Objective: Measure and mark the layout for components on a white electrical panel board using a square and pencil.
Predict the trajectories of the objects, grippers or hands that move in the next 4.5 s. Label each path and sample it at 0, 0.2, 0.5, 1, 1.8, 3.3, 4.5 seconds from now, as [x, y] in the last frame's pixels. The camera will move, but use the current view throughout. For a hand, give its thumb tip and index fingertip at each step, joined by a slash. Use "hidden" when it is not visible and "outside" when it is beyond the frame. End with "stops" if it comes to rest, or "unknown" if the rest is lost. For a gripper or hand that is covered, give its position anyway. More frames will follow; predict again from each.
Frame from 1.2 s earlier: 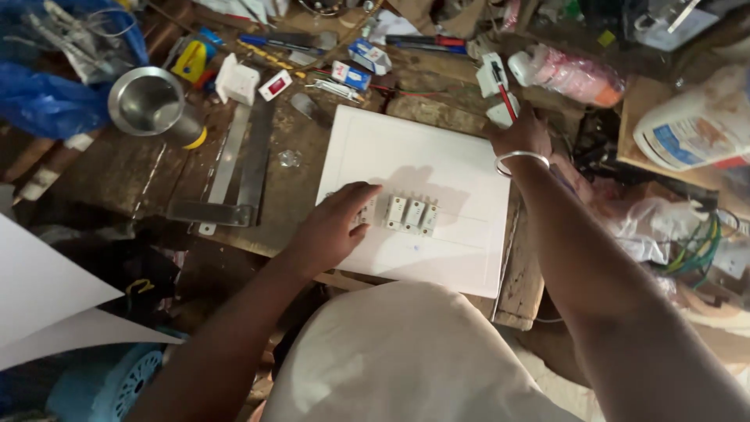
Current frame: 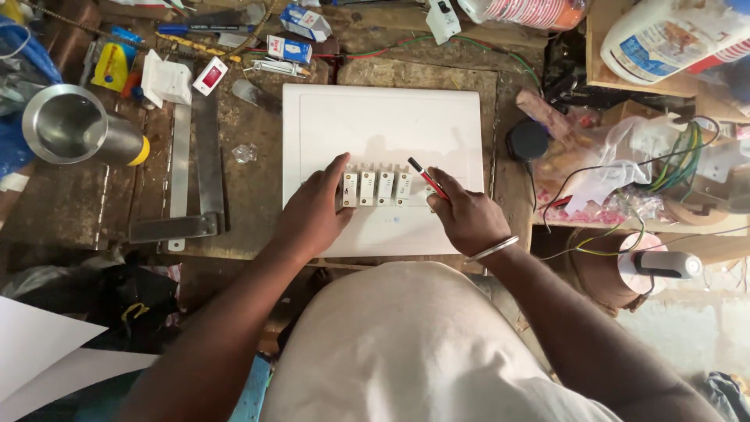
red pencil: [428, 179] [439, 172] [441, 171] [449, 142] outside [493, 207] [467, 192]
white modular switch: [442, 20] [442, 20] [442, 20] [442, 20] [425, 23] [479, 223] [450, 200]
left hand: [352, 212]/[343, 154] [351, 213]/[341, 153] [352, 211]/[344, 163] [352, 220]/[333, 160] [319, 239]/[288, 188] [377, 191]/[359, 160] [359, 192]/[346, 175]
right hand: [431, 199]/[435, 168] [442, 195]/[446, 167] [439, 189]/[444, 170] [438, 169]/[441, 148] [436, 32]/[445, 9] [469, 248]/[493, 202] [450, 227]/[473, 176]

